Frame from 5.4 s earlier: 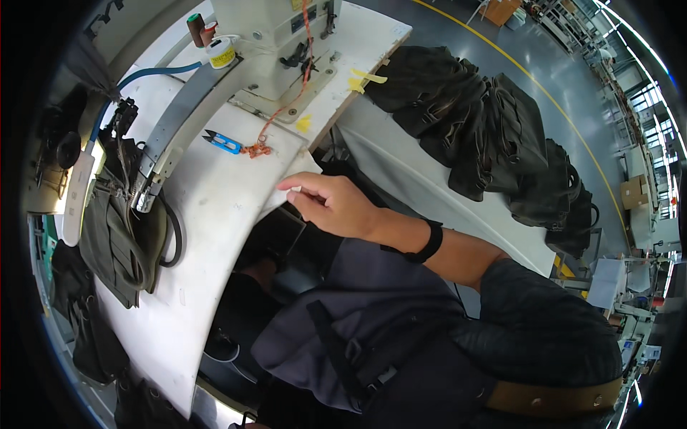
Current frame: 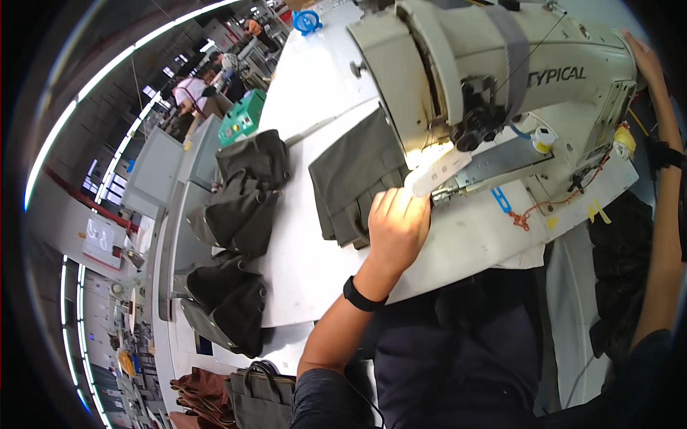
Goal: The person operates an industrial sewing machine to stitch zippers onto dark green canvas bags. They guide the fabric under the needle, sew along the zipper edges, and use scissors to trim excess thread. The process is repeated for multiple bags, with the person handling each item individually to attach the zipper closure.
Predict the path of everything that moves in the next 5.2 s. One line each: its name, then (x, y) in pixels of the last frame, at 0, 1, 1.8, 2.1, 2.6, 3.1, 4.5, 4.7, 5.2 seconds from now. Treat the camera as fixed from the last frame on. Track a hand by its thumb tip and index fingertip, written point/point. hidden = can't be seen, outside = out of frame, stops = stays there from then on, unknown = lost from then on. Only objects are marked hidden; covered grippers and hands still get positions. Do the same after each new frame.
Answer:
dark green canvas bag with zipper: (360, 180) (372, 200) (399, 275) (405, 275) (409, 280) (411, 275) (423, 264) (414, 261) (409, 266)
left hand: (420, 202)/(422, 194) (413, 170)/(437, 150) (412, 197)/(408, 192) (409, 195)/(403, 192) (414, 194)/(410, 190) (417, 190)/(417, 177) (422, 273)/(413, 252) (450, 309)/(452, 287) (446, 286)/(455, 286)
right hand: (623, 33)/(623, 35) (441, 174)/(434, 183) (439, 174)/(434, 176) (473, 211)/(462, 206) (446, 247)/(447, 264) (453, 255)/(458, 276) (463, 271)/(474, 277) (463, 265)/(469, 280) (459, 265)/(472, 289)

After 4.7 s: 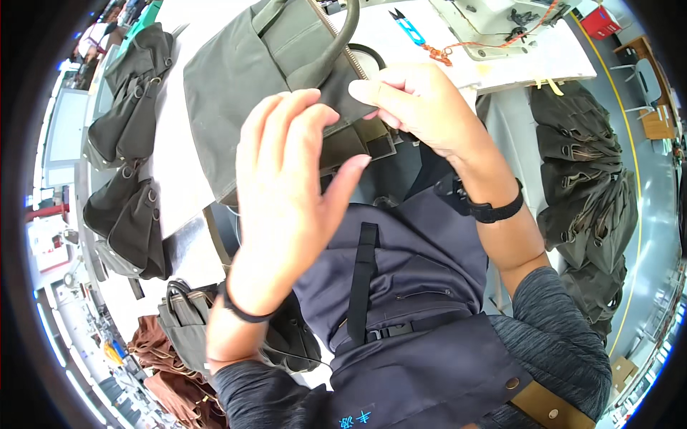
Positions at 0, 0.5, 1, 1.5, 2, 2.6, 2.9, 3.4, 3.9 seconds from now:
dark green canvas bag with zipper: (277, 91) (267, 96) (273, 86) (276, 82) (304, 78) (276, 63) (268, 59) (258, 48) (237, 40)
left hand: (338, 155)/(326, 112) (331, 124)/(339, 117) (331, 133)/(339, 124) (324, 139)/(331, 121) (302, 85)/(292, 33) (347, 141)/(309, 78) (345, 128)/(317, 77) (332, 103)/(319, 59) (316, 71)/(306, 33)
right hand: (350, 90)/(366, 114) (345, 90)/(370, 126) (341, 113)/(363, 143) (331, 115)/(342, 143) (339, 104)/(343, 134) (341, 101)/(353, 141) (339, 96)/(350, 132) (334, 77)/(341, 110) (319, 44)/(326, 74)

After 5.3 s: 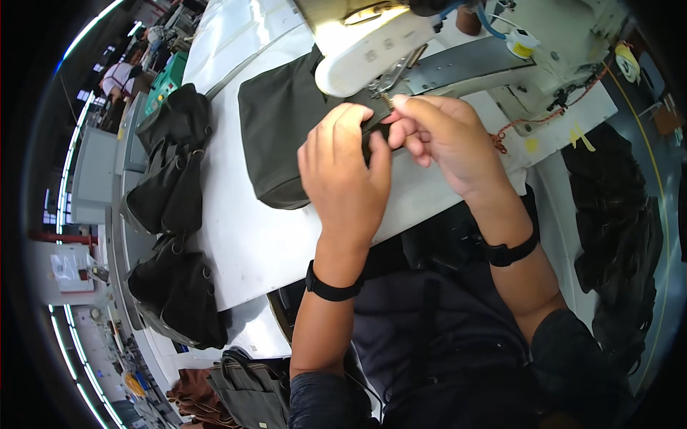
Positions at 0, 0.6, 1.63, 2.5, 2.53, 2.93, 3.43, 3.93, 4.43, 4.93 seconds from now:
dark green canvas bag with zipper: (301, 129) (296, 126) (293, 127) (289, 129) (291, 129) (287, 127) (305, 122) (312, 156) (346, 204) (372, 215)
left hand: (376, 137)/(366, 110) (357, 127)/(366, 113) (355, 116)/(360, 106) (358, 109)/(363, 102) (358, 109)/(363, 101) (357, 110)/(362, 101) (335, 149)/(321, 125) (305, 226)/(302, 205) (353, 108)/(343, 113) (352, 100)/(352, 85)
right hand: (399, 99)/(389, 122) (387, 107)/(379, 122) (389, 75)/(382, 93) (387, 79)/(385, 95) (387, 78)/(386, 96) (385, 78)/(386, 99) (381, 77)/(377, 89) (385, 76)/(388, 98) (387, 78)/(388, 94) (425, 112)/(418, 111)

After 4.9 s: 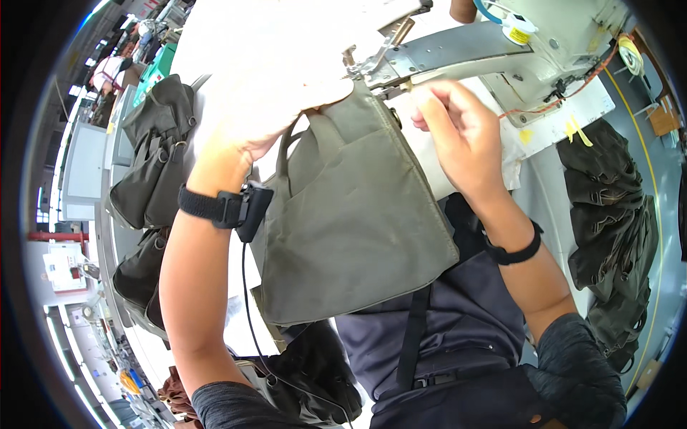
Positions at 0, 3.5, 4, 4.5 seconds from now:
left hand: (333, 87)/(334, 71) (338, 91)/(338, 73) (324, 97)/(323, 81) (328, 97)/(331, 86)

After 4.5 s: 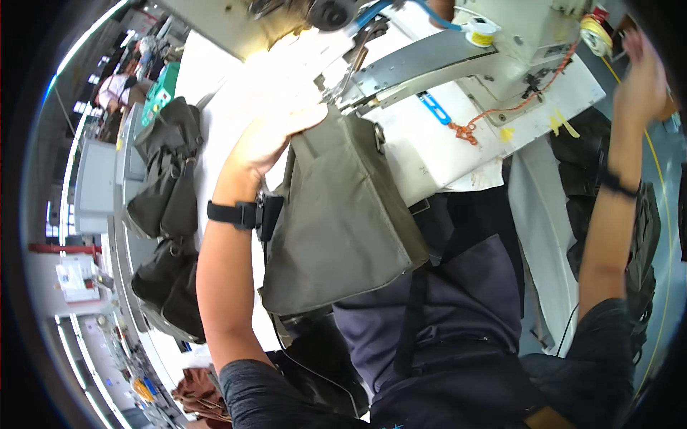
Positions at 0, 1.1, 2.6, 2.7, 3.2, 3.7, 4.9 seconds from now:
dark green canvas bag with zipper: (338, 214) (350, 218) (368, 196) stops
left hand: (316, 114)/(318, 103) (337, 146)/(329, 136) (340, 125)/(313, 124) (340, 126)/(311, 124) (342, 123)/(305, 123) (347, 118)/(302, 120) (297, 111)/(295, 94)

